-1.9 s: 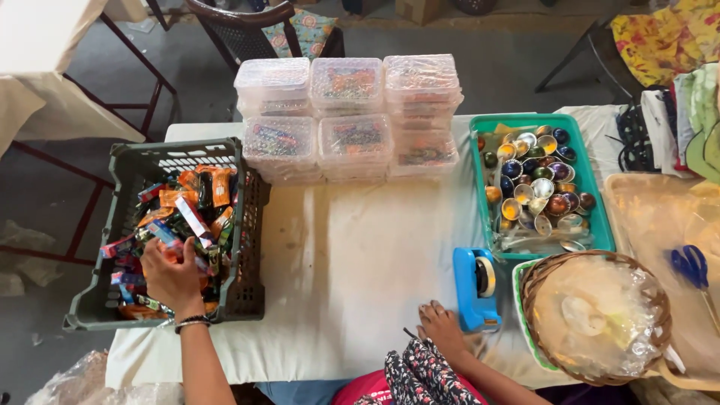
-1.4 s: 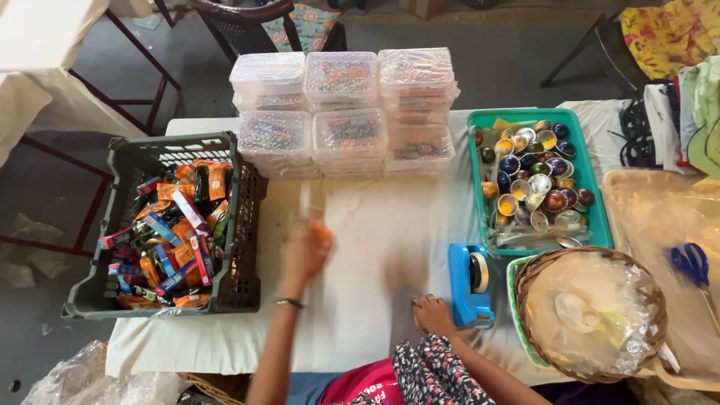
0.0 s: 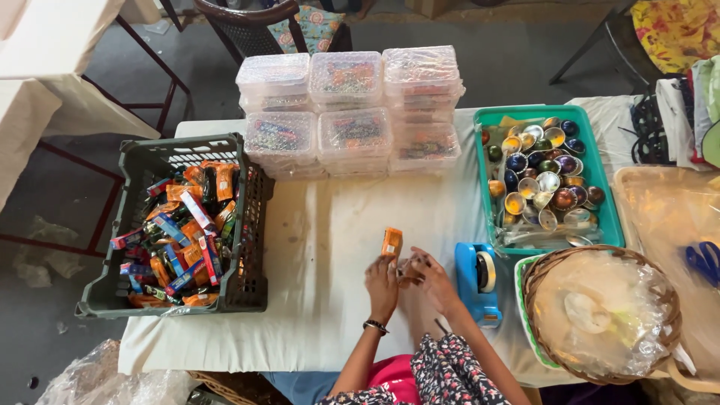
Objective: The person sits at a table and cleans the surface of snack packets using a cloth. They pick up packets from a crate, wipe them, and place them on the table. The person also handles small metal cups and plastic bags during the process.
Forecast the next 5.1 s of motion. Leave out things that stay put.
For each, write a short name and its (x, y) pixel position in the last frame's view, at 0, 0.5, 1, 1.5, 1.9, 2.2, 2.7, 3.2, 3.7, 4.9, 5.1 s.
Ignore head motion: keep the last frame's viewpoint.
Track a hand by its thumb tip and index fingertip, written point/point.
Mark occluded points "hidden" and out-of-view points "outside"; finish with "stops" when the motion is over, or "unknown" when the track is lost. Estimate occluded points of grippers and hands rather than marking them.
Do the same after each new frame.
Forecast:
small brown cloth: (409, 270) (407, 264) (404, 264) (406, 273) (404, 258) (409, 260) (408, 264) (397, 228) (385, 237) (375, 245) (379, 231)
left hand: (395, 268)/(394, 257) (396, 266)/(406, 258) (391, 269)/(398, 260) (388, 264)/(394, 272) (395, 269)/(384, 255) (394, 268)/(396, 266) (398, 272)/(396, 259) (403, 280)/(389, 253) (400, 285)/(389, 261) stops
right hand: (414, 265)/(412, 248) (420, 251)/(412, 246) (412, 264)/(413, 250) (413, 264)/(410, 261) (412, 257)/(410, 252) (414, 256)/(422, 245) (414, 268)/(413, 255) (408, 247)/(404, 238) (382, 266)/(381, 238) (378, 266)/(370, 243) (379, 252)/(378, 228)

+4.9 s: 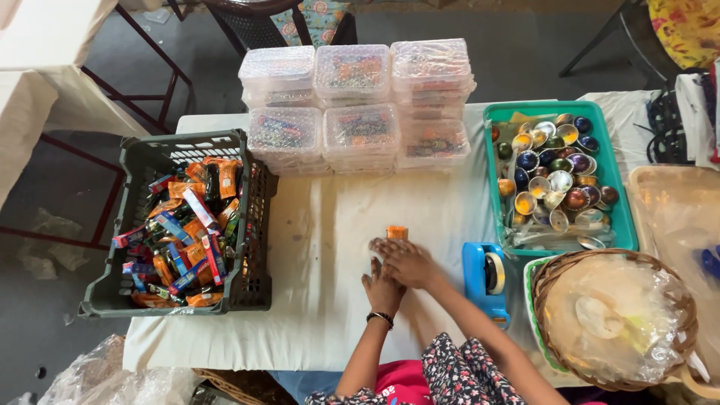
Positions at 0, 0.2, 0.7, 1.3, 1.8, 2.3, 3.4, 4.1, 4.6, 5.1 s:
orange snack packet: (396, 234) (397, 235) (400, 238) (394, 247) (401, 234) (392, 252) (398, 235) (395, 228) stops
small brown cloth: (381, 246) (386, 232) (394, 238) (391, 225) (392, 244) (387, 237) (426, 254) stops
left hand: (405, 286)/(391, 260) (407, 287)/(392, 258) (404, 286)/(392, 259) (407, 284)/(395, 255) (401, 280)/(393, 259) (407, 284)/(394, 257) (402, 256)/(393, 246) (401, 246)/(395, 242) (401, 247)/(393, 243) (414, 243)/(410, 243)
right hand: (385, 268)/(377, 244) (386, 253)/(384, 229) (393, 262)/(397, 239) (392, 244)/(392, 228) (393, 266)/(393, 244) (394, 255)/(388, 238) (432, 256)/(432, 253) stops

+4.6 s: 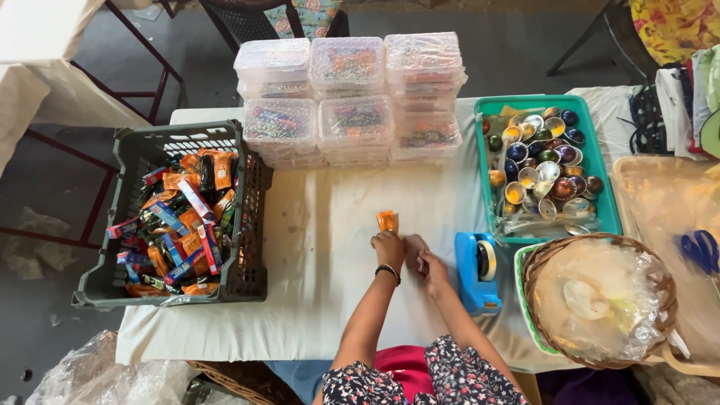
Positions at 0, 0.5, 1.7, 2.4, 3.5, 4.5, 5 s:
orange snack packet: (388, 223) (391, 223) (425, 243) hidden (410, 240) (401, 248) (406, 244)
small brown cloth: (415, 251) (415, 250) (415, 243) (419, 230) (394, 248) (415, 229) (414, 249)
left hand: (393, 243)/(385, 240) (406, 239)/(402, 239) (414, 288)/(414, 266) (417, 289)/(412, 268) (402, 281)/(394, 260) stops
right hand: (421, 252)/(421, 251) (422, 252)/(420, 251) (418, 257)/(421, 245) (406, 253)/(418, 230) (401, 276)/(391, 252) (404, 254)/(412, 231) (414, 266)/(409, 251)

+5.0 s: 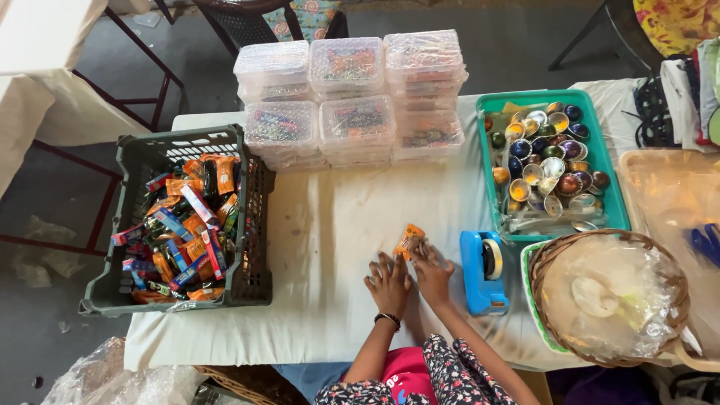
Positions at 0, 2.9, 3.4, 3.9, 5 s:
orange snack packet: (409, 241) (398, 251) (398, 251) (398, 251) (407, 232)
small brown cloth: (417, 245) (406, 220) (404, 222) (402, 223) (395, 238)
right hand: (417, 262)/(413, 247) (400, 246)/(407, 223) (399, 247)/(405, 224) (397, 249)/(403, 226) (400, 252)/(400, 242)

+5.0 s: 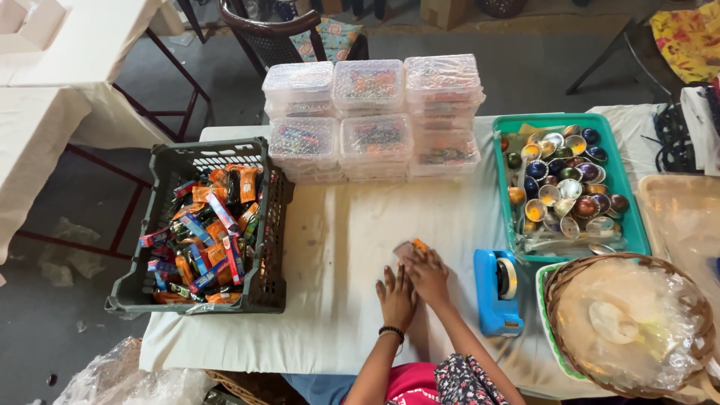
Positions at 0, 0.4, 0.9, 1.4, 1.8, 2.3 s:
orange snack packet: (417, 246) (406, 260) (405, 264) (415, 250) (407, 264) (412, 258)
small brown cloth: (405, 251) (411, 242) (408, 247) (403, 255) (410, 239) (427, 254)
right hand: (409, 265)/(410, 255) (407, 266)/(407, 245) (414, 273)/(408, 250) (423, 276)/(405, 258) (427, 264)/(409, 241) (439, 288)/(427, 261)

